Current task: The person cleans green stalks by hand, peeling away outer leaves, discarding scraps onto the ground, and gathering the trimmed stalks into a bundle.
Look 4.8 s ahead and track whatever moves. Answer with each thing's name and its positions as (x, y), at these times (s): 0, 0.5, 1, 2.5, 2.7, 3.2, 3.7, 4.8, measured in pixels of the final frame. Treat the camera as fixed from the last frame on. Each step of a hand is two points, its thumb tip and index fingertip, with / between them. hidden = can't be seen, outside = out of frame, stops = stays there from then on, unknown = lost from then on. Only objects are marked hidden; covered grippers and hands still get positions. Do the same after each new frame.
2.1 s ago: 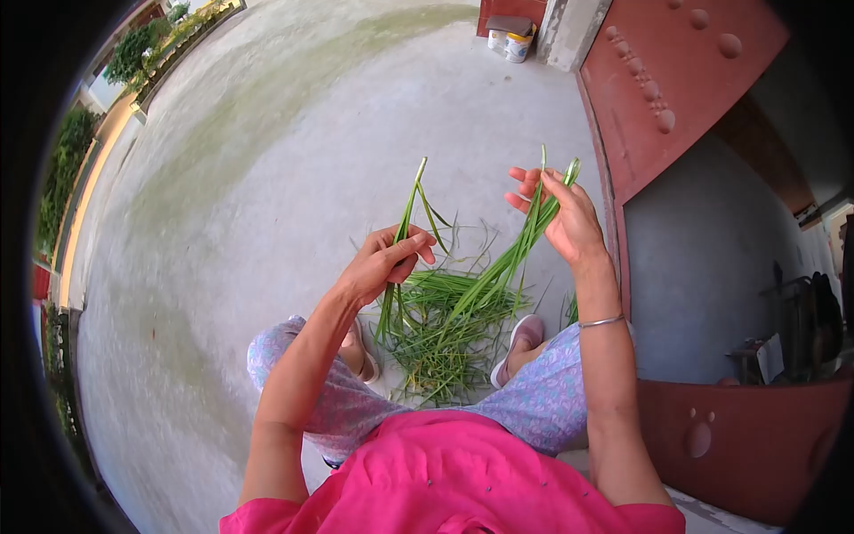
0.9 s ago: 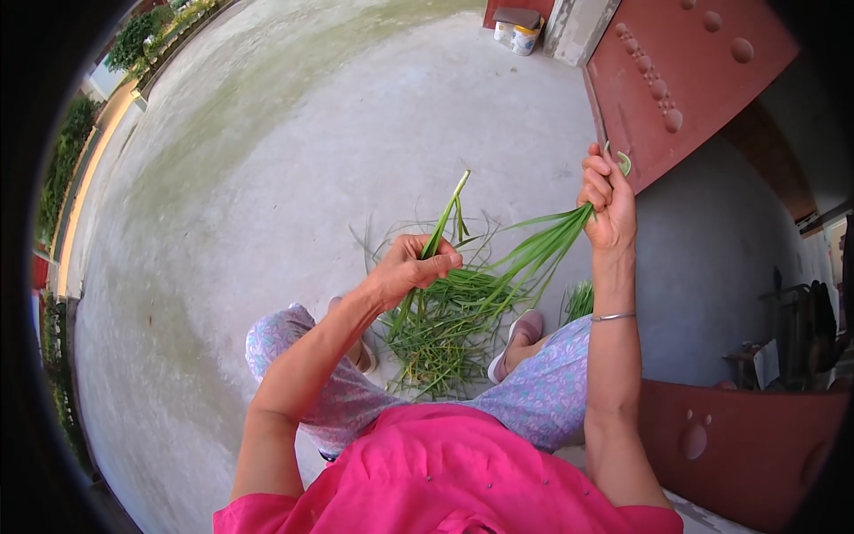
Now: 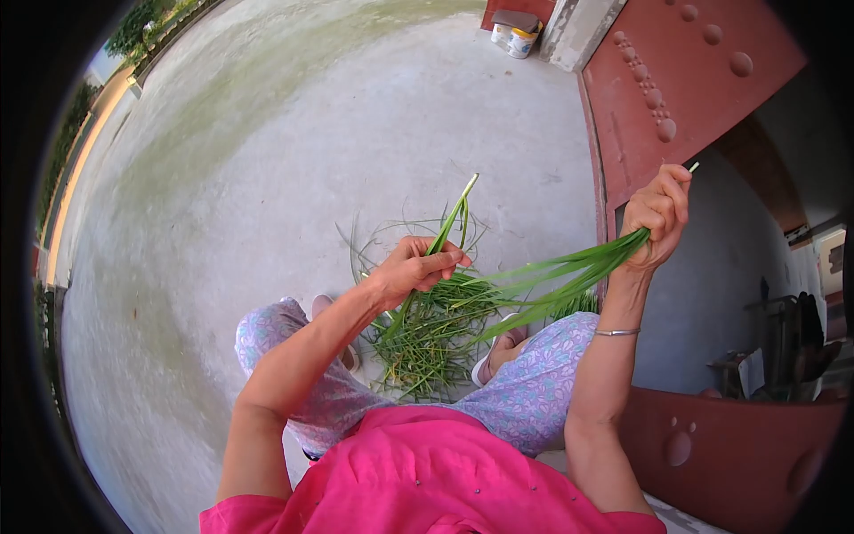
bundle of green stalks: (611, 252) (564, 270) (558, 270) (595, 246) (596, 244) (595, 245) (600, 235) (610, 227)
single leafy green stalk: (438, 243) (447, 262) (435, 257) (427, 248) (428, 245) (407, 224) (427, 241) (440, 278)
left hand: (458, 254)/(465, 263) (470, 289)/(472, 291) (464, 284)/(465, 287) (451, 269)/(451, 281) (450, 271)/(451, 279) (433, 239)/(434, 246) (452, 267)/(459, 263) (446, 289)/(442, 292)
right hand: (690, 178)/(691, 182) (651, 172)/(642, 188) (645, 168)/(636, 191) (683, 175)/(681, 189) (684, 174)/(683, 187) (686, 171)/(683, 188) (690, 177)/(686, 184) (703, 190)/(690, 187)

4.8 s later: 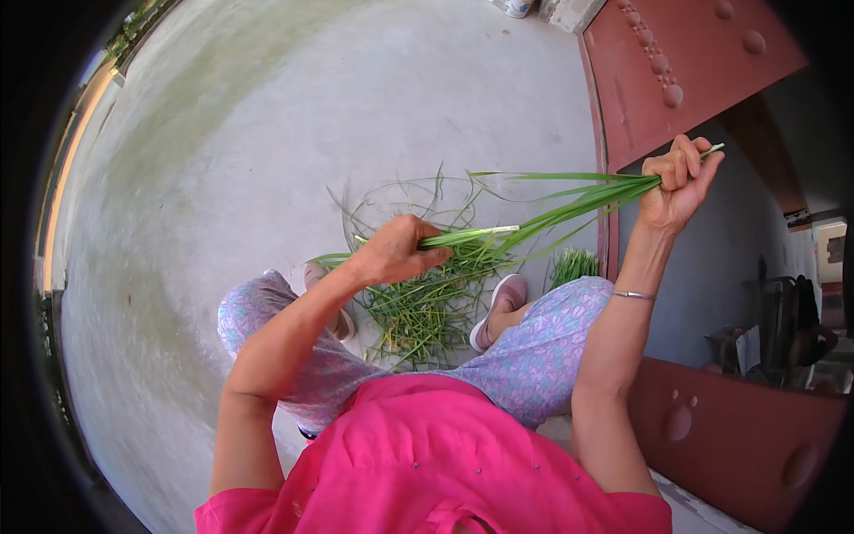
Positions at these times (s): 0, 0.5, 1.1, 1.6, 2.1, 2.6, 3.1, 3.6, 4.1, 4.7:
bundle of green stalks: (622, 188) (531, 228) (477, 258) (485, 251) (498, 218) (501, 215) (509, 211) (526, 208) (526, 210) (503, 225)
single leafy green stalk: (434, 242) (391, 181) (379, 178) (385, 178) (401, 195) (430, 198) (436, 201) (449, 201) (451, 207) (456, 234)
left hand: (440, 254)/(435, 257) (425, 191)/(428, 196) (417, 190)/(419, 193) (400, 174)/(413, 179) (403, 177)/(434, 206) (430, 201)/(450, 226) (430, 196)/(451, 207) (422, 202)/(443, 219) (429, 213)/(444, 223) (428, 203)/(441, 195)
right hand: (722, 157)/(709, 151) (538, 142)/(506, 169) (435, 205)/(430, 232) (444, 194)/(437, 218) (498, 144)/(474, 162) (475, 159)/(467, 163) (490, 151)/(481, 162) (535, 135)/(519, 140) (532, 141)/(518, 141) (487, 172)/(474, 172)

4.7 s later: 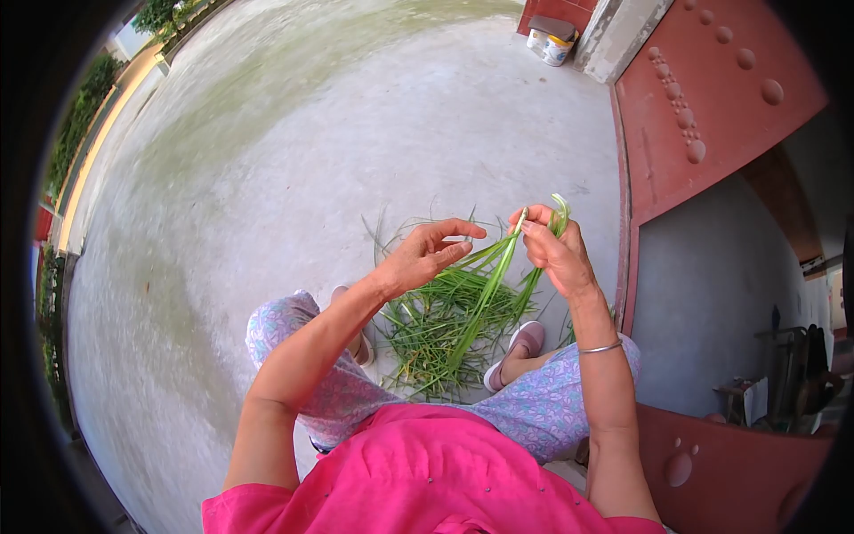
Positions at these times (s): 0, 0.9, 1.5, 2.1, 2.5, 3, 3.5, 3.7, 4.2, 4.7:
bundle of green stalks: (536, 274) (526, 279) (526, 283) (533, 281) (542, 275) (533, 287) (520, 277) (521, 277) (519, 277) (492, 298)
single leafy green stalk: (494, 278) (474, 282) (472, 284) (455, 282) (447, 277) (438, 249) (450, 257) (454, 257) (453, 258) (439, 251)
left hand: (471, 248)/(482, 240) (476, 255)/(476, 259) (478, 261)/(478, 265) (468, 262)/(471, 264) (461, 259)/(460, 262) (447, 248)/(442, 241) (461, 259)/(459, 254) (458, 262)/(462, 258) (460, 256)/(458, 250) (448, 222)/(444, 224)
right hand: (527, 225)/(515, 223) (497, 240)/(495, 242) (494, 249)/(489, 243) (516, 239)/(512, 242) (536, 228)/(532, 229) (497, 254)/(489, 252) (495, 229)/(492, 236) (495, 230)/(492, 237) (498, 235)/(493, 238) (469, 312)/(462, 305)

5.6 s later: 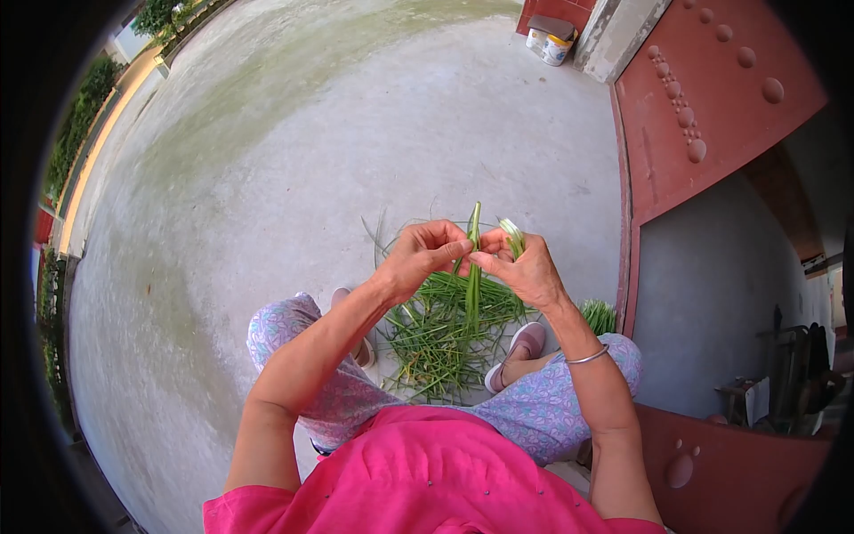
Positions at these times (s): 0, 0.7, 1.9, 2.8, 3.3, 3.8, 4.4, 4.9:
bundle of green stalks: (516, 267) (521, 270) (510, 262) (534, 267) (516, 273) (509, 271) (516, 283) (518, 282)
single leafy green stalk: (474, 274) (477, 274) (467, 276) (458, 265) (462, 266) (462, 276) (472, 267) (473, 268)
left hand: (467, 244)/(466, 250) (466, 252)/(461, 244) (469, 267)/(475, 261) (459, 259)/(465, 253) (461, 258)/(466, 245) (465, 258)/(469, 257) (471, 270)/(472, 265) (473, 268)/(474, 269)
right hand: (478, 259)/(478, 251) (485, 251)/(488, 252) (493, 252)/(497, 245) (534, 210)/(522, 220) (484, 252)/(484, 252) (487, 250)/(491, 249) (495, 235)/(493, 242) (494, 235)/(497, 244)

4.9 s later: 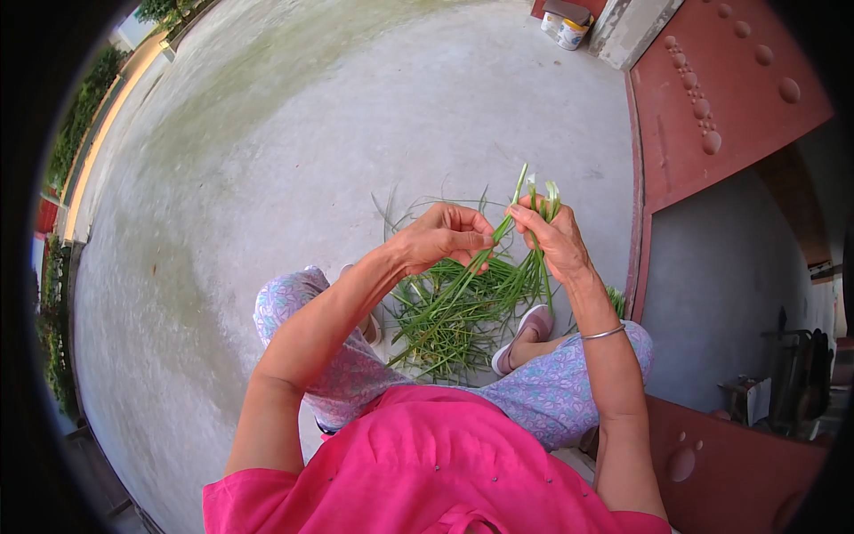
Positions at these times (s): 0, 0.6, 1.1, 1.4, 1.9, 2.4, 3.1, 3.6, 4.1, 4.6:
bundle of green stalks: (536, 258) (541, 253) (531, 241) (534, 242) (544, 235) (606, 206) (648, 237) (644, 241) (640, 248) (633, 230)
single leafy green stalk: (491, 242) (499, 242) (511, 232) (513, 233) (516, 241) (574, 206) hidden hidden hidden hidden
left hand: (491, 242)/(492, 243) (489, 252)/(493, 250) (492, 258)/(493, 259) (494, 259)/(494, 261) (493, 262)/(495, 261) (488, 251)/(492, 255) (472, 235)/(474, 241) (504, 244)/(506, 244) (532, 271)/(535, 270) (541, 264)/(538, 264)
right hand: (514, 209)/(516, 218) (529, 199)/(526, 211) (540, 183)/(518, 188) (548, 185)/(531, 192) (570, 179)/(553, 185) (667, 174)/(651, 171) (727, 211)/(723, 207) (720, 204)/(717, 202) (721, 182)/(720, 188) (720, 174)/(717, 179)

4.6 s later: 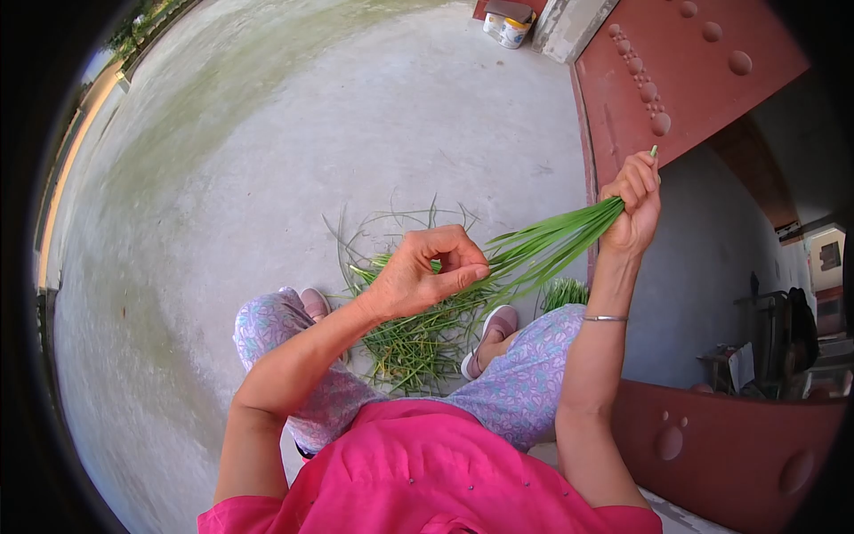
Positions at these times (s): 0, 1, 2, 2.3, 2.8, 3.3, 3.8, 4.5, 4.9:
bundle of green stalks: (574, 227) (543, 200) (572, 192) (563, 194) (552, 201) (532, 201) (559, 197) (593, 230) (595, 246)
left hand: (482, 273)/(479, 273) (497, 279)/(494, 284) (444, 285)/(442, 286) (440, 264)/(442, 264) (467, 246)/(464, 253) (467, 257)/(470, 253) (427, 226)/(429, 232) (429, 250)/(423, 249) (443, 243)/(444, 246)
right hand: (659, 161)/(655, 166) (638, 152)/(629, 152) (666, 176)/(666, 190) (657, 172)/(660, 183) (647, 167)/(648, 169) (626, 155)/(625, 154) (660, 163)/(662, 165) (681, 183)/(684, 181) (678, 175)/(680, 177)

